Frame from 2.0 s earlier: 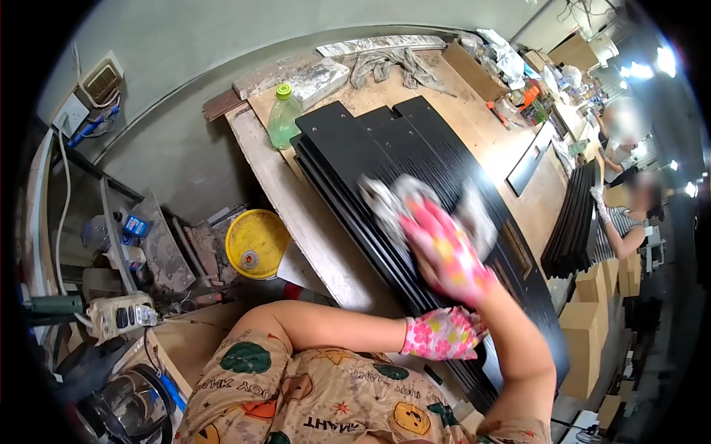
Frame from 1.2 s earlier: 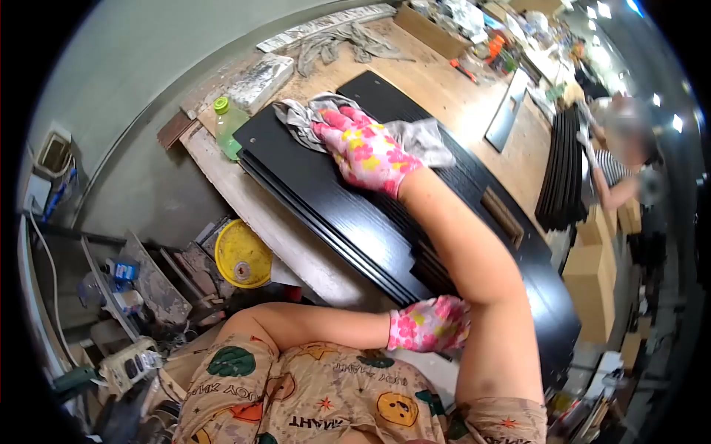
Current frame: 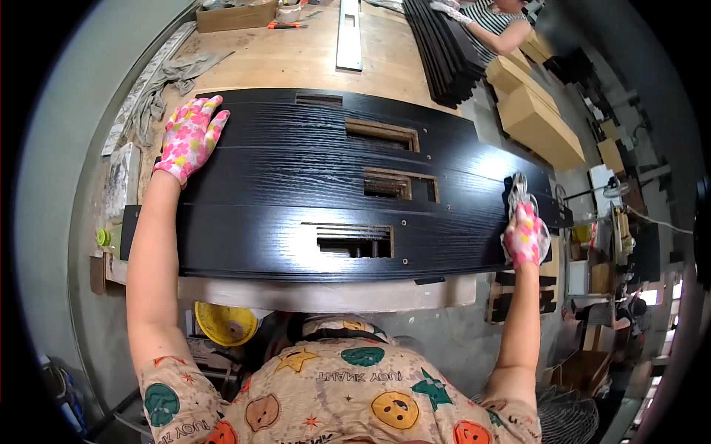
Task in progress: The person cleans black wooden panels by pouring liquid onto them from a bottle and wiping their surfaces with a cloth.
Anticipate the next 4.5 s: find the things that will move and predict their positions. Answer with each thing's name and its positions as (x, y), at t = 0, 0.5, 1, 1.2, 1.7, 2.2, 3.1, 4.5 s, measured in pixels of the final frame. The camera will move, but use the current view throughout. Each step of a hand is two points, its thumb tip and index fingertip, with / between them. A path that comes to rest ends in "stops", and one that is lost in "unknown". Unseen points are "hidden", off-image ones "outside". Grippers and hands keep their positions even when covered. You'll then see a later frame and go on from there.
grey wiping cloth: (522, 211) (453, 173) (475, 175) (442, 165) (347, 122) (535, 200) (465, 150) (529, 275)
right hand: (509, 202)/(503, 199) (444, 196)/(438, 170) (463, 193)/(456, 173) (438, 189)/(429, 166) (301, 141)/(299, 110) (532, 213)/(527, 198) (467, 167)/(464, 148) (555, 267)/(548, 258)

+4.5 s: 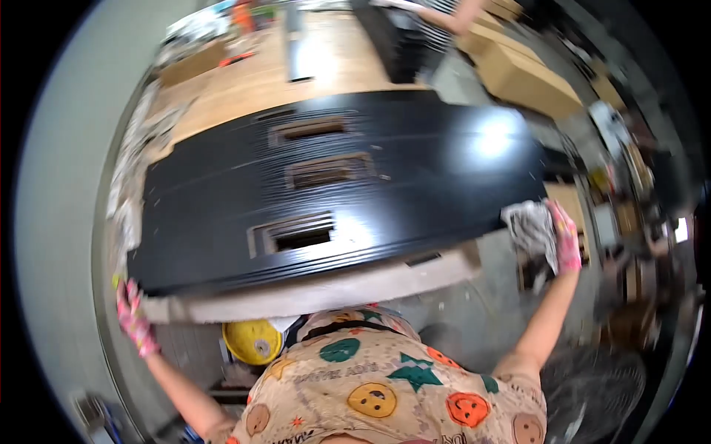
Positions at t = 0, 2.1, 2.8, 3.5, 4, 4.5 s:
grey wiping cloth: (531, 230) (367, 283) stops
black wooden panel with slot: (300, 234) (307, 237) (313, 244) (317, 240) stops
black wooden panel with slot: (322, 172) (322, 172) (322, 172) (297, 180) (301, 194) (314, 184)
left hand: (131, 288)/(123, 278) (112, 254)/(110, 245) (139, 231)/(134, 230) (104, 189)/(112, 200) (138, 190)/(139, 200) (104, 175)/(106, 196)
right hand: (553, 213)/(544, 205) (555, 166)/(556, 165) (546, 156)/(548, 158) (531, 116)/(528, 125) (526, 134)/(527, 134) (535, 111)/(541, 121)

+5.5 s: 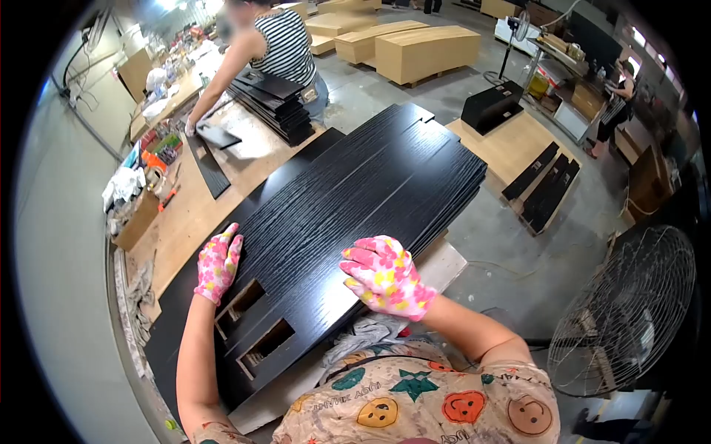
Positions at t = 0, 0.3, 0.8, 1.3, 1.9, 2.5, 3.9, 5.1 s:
small black sanding pad: (404, 288) (404, 288) (404, 288) (402, 291) (419, 315) (416, 188) (278, 224) (335, 265)
left hand: (239, 239)/(233, 228) (228, 280)/(205, 260) (222, 284)/(202, 264) (221, 284)/(201, 267) (221, 284)/(202, 266) (210, 283)/(193, 271) (206, 285)/(192, 272) (204, 284)/(193, 273)
right hand: (354, 282)/(349, 266) (433, 180)/(428, 168) (412, 312)/(410, 289) (421, 317)/(404, 284) (430, 314)/(420, 305) (415, 208)/(417, 205) (279, 219)/(288, 216) (334, 286)/(341, 283)

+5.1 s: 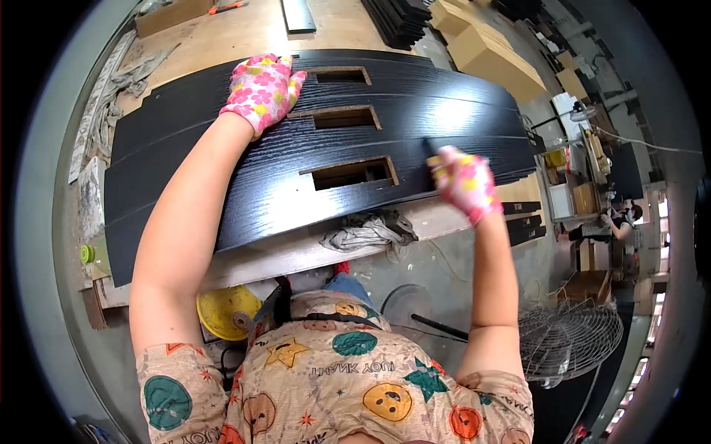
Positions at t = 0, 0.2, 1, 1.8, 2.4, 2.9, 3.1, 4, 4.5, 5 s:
small black sanding pad: (430, 150) (412, 155) (397, 92) (378, 104) (364, 92) (298, 154) (207, 187) (390, 172) (411, 98) (142, 201)
left hand: (300, 75)/(285, 59) (301, 76)/(285, 61) (171, 109)/(163, 91) (170, 110)/(164, 91) (171, 108)/(163, 90) (171, 107)/(163, 88) (172, 107)/(164, 89) (171, 108)/(163, 90) (131, 157)/(118, 136) (243, 264)/(243, 242)
right hand: (444, 162)/(445, 165) (423, 169)/(426, 176) (396, 94)/(400, 100) (392, 101)/(395, 105) (357, 98)/(359, 103) (310, 157)/(319, 168) (229, 203)/(239, 202) (390, 190)/(397, 194) (406, 107)/(417, 113) (149, 196)/(160, 189)

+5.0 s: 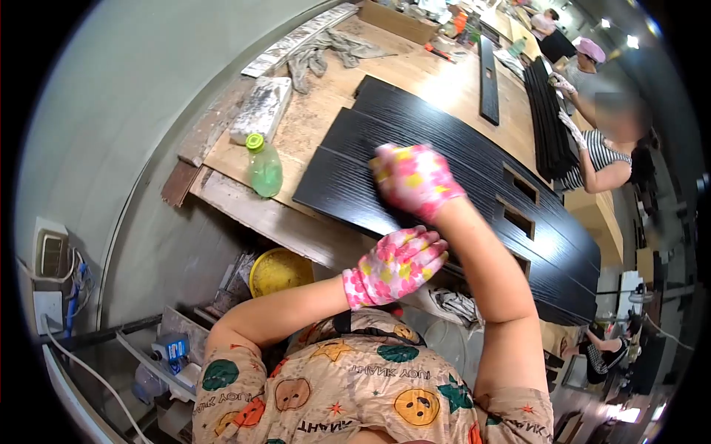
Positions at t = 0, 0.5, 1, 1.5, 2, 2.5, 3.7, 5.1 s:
small black sanding pad: (374, 163) (365, 122) (373, 92) (365, 93) (369, 97) (323, 122) (366, 167) (463, 168)
left hand: (423, 270)/(444, 257) (465, 263)/(479, 226) (470, 275)/(484, 226) (473, 277)/(482, 225) (470, 276)/(484, 227) (470, 278)/(482, 226) (473, 275)/(485, 228) (310, 170)/(310, 151)
right hand: (387, 167)/(396, 170) (380, 133)/(387, 132) (374, 104)/(379, 103) (376, 104)/(379, 100) (372, 106)/(381, 104) (334, 138)/(335, 132) (364, 182)/(378, 177) (451, 183)/(455, 194)

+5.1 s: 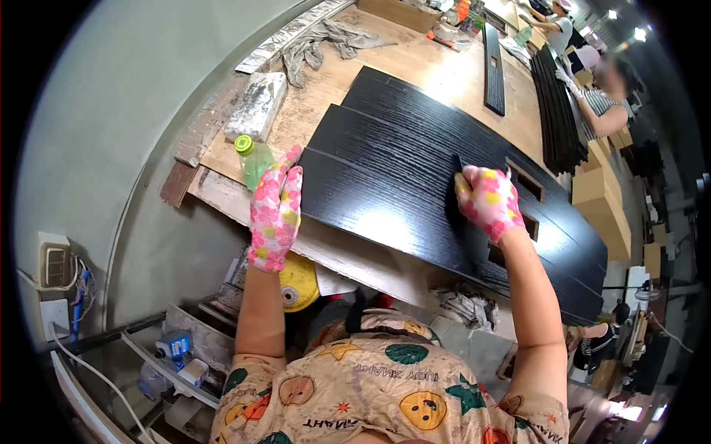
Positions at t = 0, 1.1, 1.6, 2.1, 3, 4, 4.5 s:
grey wiping cloth: (467, 306) (467, 306) (467, 306) (467, 306) (467, 306) (521, 161) (521, 159)
small black sanding pad: (459, 166) (456, 153) (374, 98) (413, 105) (520, 319) stops
green plastic bottle: (256, 163) (256, 163) (256, 163) (256, 163) (256, 163) (294, 109) (359, 108)
left hand: (296, 173)/(296, 152) (306, 156)/(313, 136) (305, 158)/(310, 137) (307, 155)/(312, 136) (403, 230)/(407, 196) (284, 125)/(293, 92) (362, 122)/(387, 104)
right hand: (448, 181)/(453, 193) (458, 163)/(468, 174) (374, 100)/(382, 104) (412, 116)/(417, 116) (491, 315)/(495, 314) (531, 178)/(532, 151) (519, 180)/(519, 150)

